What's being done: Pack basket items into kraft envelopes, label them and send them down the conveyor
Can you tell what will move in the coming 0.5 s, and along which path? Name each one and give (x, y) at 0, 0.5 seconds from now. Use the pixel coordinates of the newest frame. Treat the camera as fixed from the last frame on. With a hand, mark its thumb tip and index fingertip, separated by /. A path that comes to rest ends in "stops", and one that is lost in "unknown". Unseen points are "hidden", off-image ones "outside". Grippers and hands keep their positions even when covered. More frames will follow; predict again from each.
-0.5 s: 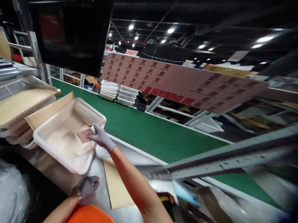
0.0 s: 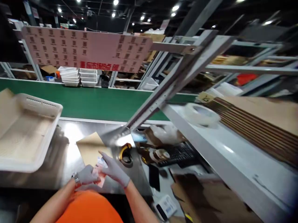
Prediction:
white shipping label: (99, 172) (109, 160)
right hand: (98, 171)/(94, 153) (121, 173)/(114, 173)

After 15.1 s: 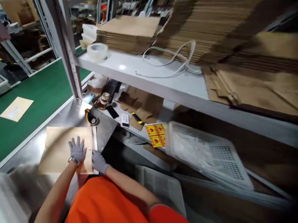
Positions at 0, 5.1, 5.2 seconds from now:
large kraft envelope: (66, 150) (62, 166) (62, 166)
left hand: (85, 148)/(83, 140) (87, 165)/(81, 140) (87, 165)/(81, 140)

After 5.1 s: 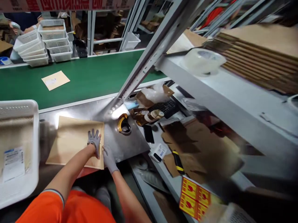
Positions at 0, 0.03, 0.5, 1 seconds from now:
left hand: (97, 157)/(103, 133) (97, 157)/(103, 133) (98, 157)/(100, 140) (105, 169)/(100, 160)
right hand: (103, 151)/(99, 147) (103, 151)/(99, 147) (104, 153)/(100, 154) (100, 139)/(96, 130)

